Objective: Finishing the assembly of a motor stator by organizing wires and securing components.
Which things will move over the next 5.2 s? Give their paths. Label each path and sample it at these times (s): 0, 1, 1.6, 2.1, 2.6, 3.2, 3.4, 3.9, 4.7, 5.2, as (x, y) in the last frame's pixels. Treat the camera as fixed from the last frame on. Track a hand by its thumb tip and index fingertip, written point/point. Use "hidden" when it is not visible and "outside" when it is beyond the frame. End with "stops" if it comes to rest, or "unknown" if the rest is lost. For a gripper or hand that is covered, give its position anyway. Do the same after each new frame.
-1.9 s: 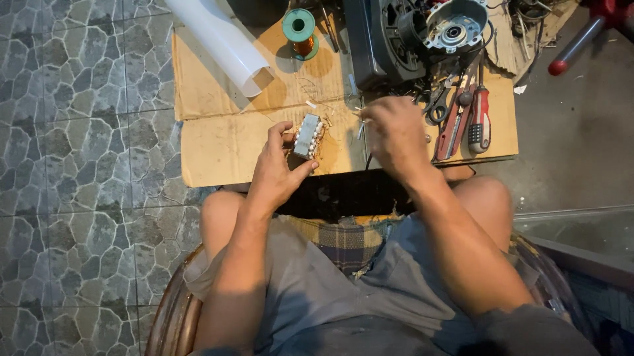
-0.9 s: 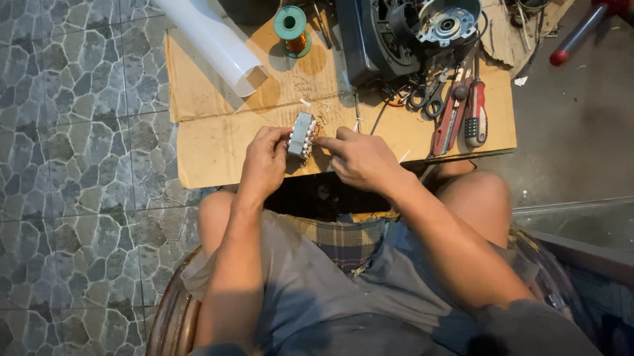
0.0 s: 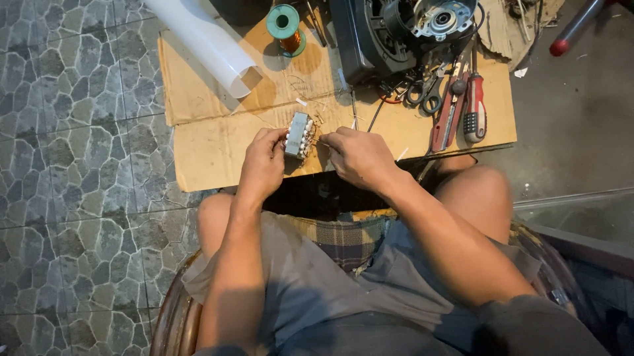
left hand: (280, 146)/(293, 135) (284, 146)/(293, 139) (286, 145)/(296, 136) (286, 141)/(296, 132) (284, 138)/(297, 135) (285, 140)/(298, 137) (285, 139)/(298, 138) (278, 137)/(282, 135) (289, 132)/(296, 109) (293, 125)/(301, 106)
right hand: (334, 148)/(325, 141) (334, 151)/(324, 141) (331, 151)/(325, 146) (360, 121)/(350, 112) (326, 138)/(319, 129) (319, 143)/(317, 143) (320, 143)/(317, 143) (318, 144)/(314, 141) (326, 139)/(321, 130) (327, 132)/(317, 127)

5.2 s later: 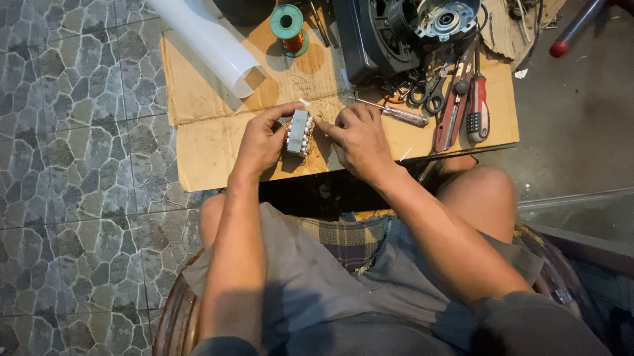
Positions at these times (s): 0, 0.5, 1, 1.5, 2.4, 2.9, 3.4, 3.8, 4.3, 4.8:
small translucent plastic strip: (346, 79) (346, 79) (346, 79) (322, 99) (282, 131) (283, 133) (282, 134) hidden hidden hidden
left hand: (297, 125)/(305, 106) (299, 134)/(303, 121) (296, 137)/(301, 121) (294, 137)/(301, 120) (292, 138)/(297, 118) (294, 144)/(295, 117) (293, 145)/(294, 116) (286, 140)/(293, 112) (286, 141)/(296, 113) (292, 142)/(298, 121)
right hand: (330, 132)/(320, 128) (328, 137)/(323, 134) (341, 135)/(339, 132) (332, 143)/(336, 139) (330, 144)/(324, 137) (325, 140)/(324, 137) (324, 140)/(325, 136) (320, 141)/(324, 139) (332, 151)/(326, 149) (326, 149)/(323, 141)

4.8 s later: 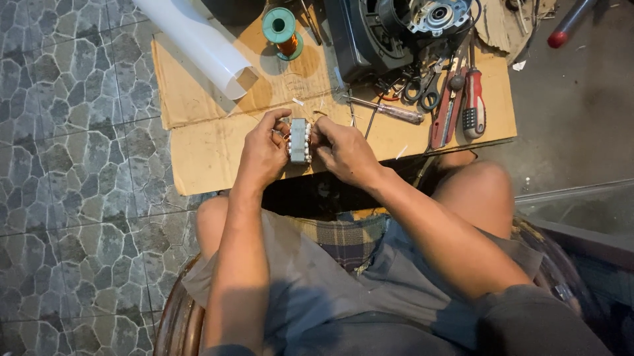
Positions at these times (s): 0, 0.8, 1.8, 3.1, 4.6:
green spool of copper wire: (282, 34) (282, 34) (282, 34) (294, 64) (288, 43)
left hand: (288, 143)/(294, 121) (296, 148)/(298, 143) (301, 149)/(301, 144) (290, 147)/(298, 139) (296, 148)/(300, 142)
right hand: (322, 149)/(319, 141) (327, 145)/(320, 136) (317, 149)/(317, 144) (285, 76)/(302, 43) (332, 157)/(322, 146)

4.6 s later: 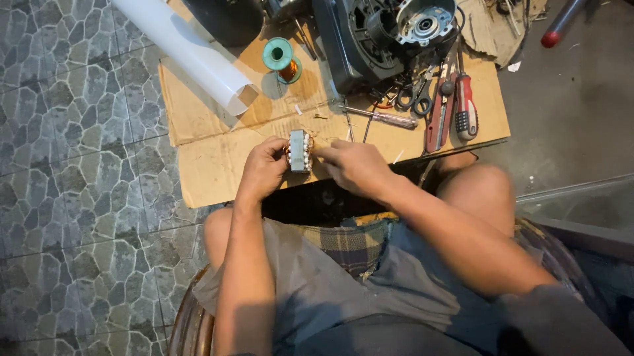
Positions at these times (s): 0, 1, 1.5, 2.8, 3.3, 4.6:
left hand: (294, 160)/(298, 154) (292, 155)/(292, 154) (281, 155)/(291, 152) (280, 157)/(293, 152) (289, 158)/(294, 154) (288, 171)/(291, 154)
right hand: (328, 166)/(318, 157) (324, 160)/(324, 157) (321, 155)/(319, 155) (317, 142)/(315, 138) (317, 145)/(316, 141) (277, 133)/(268, 142)

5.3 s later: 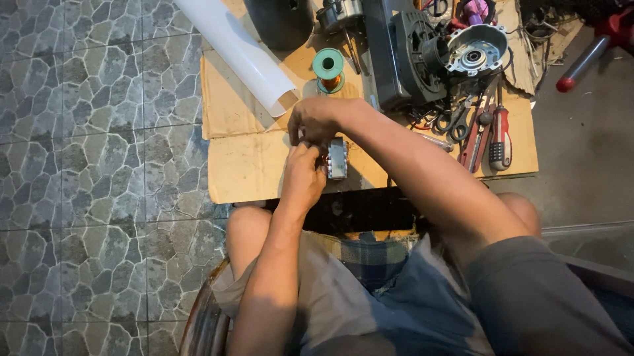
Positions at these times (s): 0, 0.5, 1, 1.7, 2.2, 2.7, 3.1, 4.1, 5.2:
small translucent plastic strip: hidden hidden hidden hidden (302, 142) (302, 145) (315, 94) (384, 122) (384, 122)
right hand: (308, 140)/(297, 148) (315, 146)/(306, 148) (309, 146)/(303, 144) (316, 140)/(308, 137) (315, 133)/(308, 130) (310, 142)/(304, 139) (330, 112)/(329, 107) (364, 165)/(364, 162) (358, 161)/(363, 162)

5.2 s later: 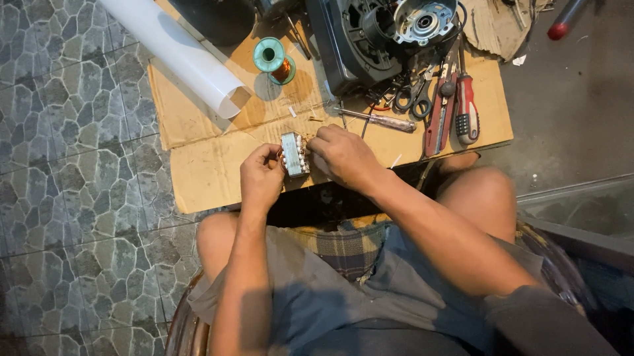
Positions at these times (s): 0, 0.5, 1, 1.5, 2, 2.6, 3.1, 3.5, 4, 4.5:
motor stator with copper windings: (294, 155) (294, 154) (295, 155) (297, 156) (297, 156) (298, 156) (297, 154) (314, 153) stops
left hand: (282, 159)/(286, 156) (282, 160)/(287, 156) (284, 161)/(289, 155) (285, 160)/(289, 157) (284, 159)/(289, 155) (287, 158)/(290, 154) (287, 167)/(289, 159) (294, 163)/(296, 157) stops
right hand: (315, 152)/(320, 153) (316, 154)/(319, 156) (316, 153)/(315, 153) (318, 152)/(320, 133) (314, 153)/(317, 139) (316, 158)/(318, 156) (312, 171)/(312, 146) (315, 181)/(302, 123) (337, 177)/(316, 127) (339, 175)/(317, 127)

